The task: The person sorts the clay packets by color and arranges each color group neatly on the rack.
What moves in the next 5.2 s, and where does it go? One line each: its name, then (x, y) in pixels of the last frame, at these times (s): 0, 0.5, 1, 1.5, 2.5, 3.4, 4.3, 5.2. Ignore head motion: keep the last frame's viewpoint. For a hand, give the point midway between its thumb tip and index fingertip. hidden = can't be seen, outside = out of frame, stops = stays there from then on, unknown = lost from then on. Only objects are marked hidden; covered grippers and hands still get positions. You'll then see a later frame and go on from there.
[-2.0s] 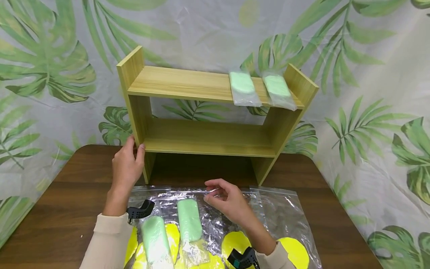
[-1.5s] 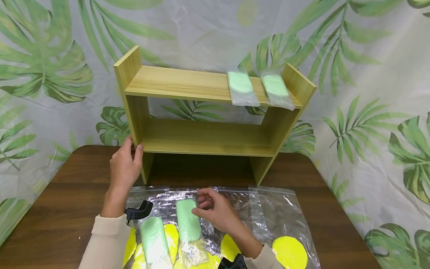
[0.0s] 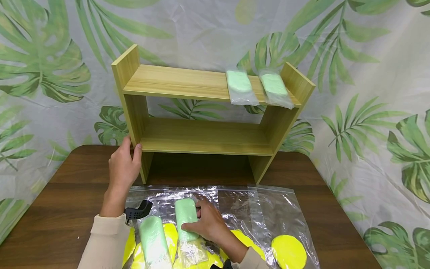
green clay packet: (187, 226) (187, 226) (187, 226) (188, 225) (189, 225) (194, 221) (202, 211) (210, 200)
right hand: (192, 213) (191, 215) (192, 218) (192, 218) (191, 217) (193, 215) (200, 199) (209, 190)

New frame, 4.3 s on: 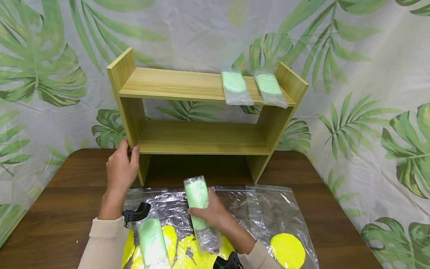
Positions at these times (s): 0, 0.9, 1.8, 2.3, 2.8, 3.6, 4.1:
green clay packet: (200, 211) (207, 200) (214, 191) (213, 188) (219, 175) (217, 142) (211, 100)
right hand: (198, 200) (207, 190) (217, 178) (220, 176) (227, 164) (225, 131) (220, 92)

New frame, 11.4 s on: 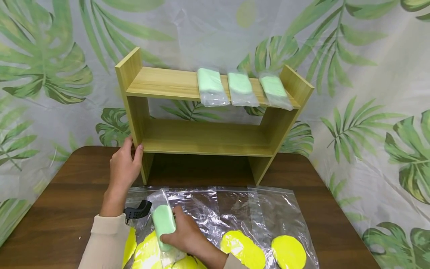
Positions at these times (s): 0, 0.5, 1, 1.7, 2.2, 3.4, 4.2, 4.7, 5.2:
green clay packet: (165, 226) (169, 211) (178, 197) (183, 188) (181, 179) (182, 119) (179, 106) (180, 98) (180, 92)
right hand: (169, 226) (174, 213) (182, 196) (189, 186) (190, 187) (189, 133) (183, 123) (182, 118) (181, 117)

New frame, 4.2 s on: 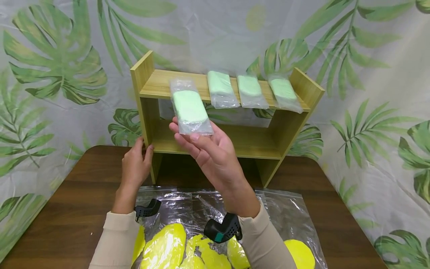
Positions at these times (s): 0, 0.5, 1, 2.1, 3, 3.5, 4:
green clay packet: (190, 108) (191, 100) (191, 94) (188, 86) stops
right hand: (194, 124) (193, 119) (192, 118) (187, 110) (216, 159) (242, 179) (270, 196)

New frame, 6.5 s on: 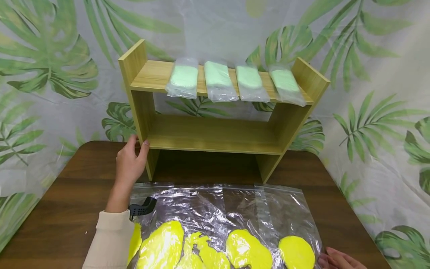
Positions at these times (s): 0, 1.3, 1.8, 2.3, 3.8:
round yellow clay in clear bag: (292, 238) hidden hidden (294, 237) (289, 210)

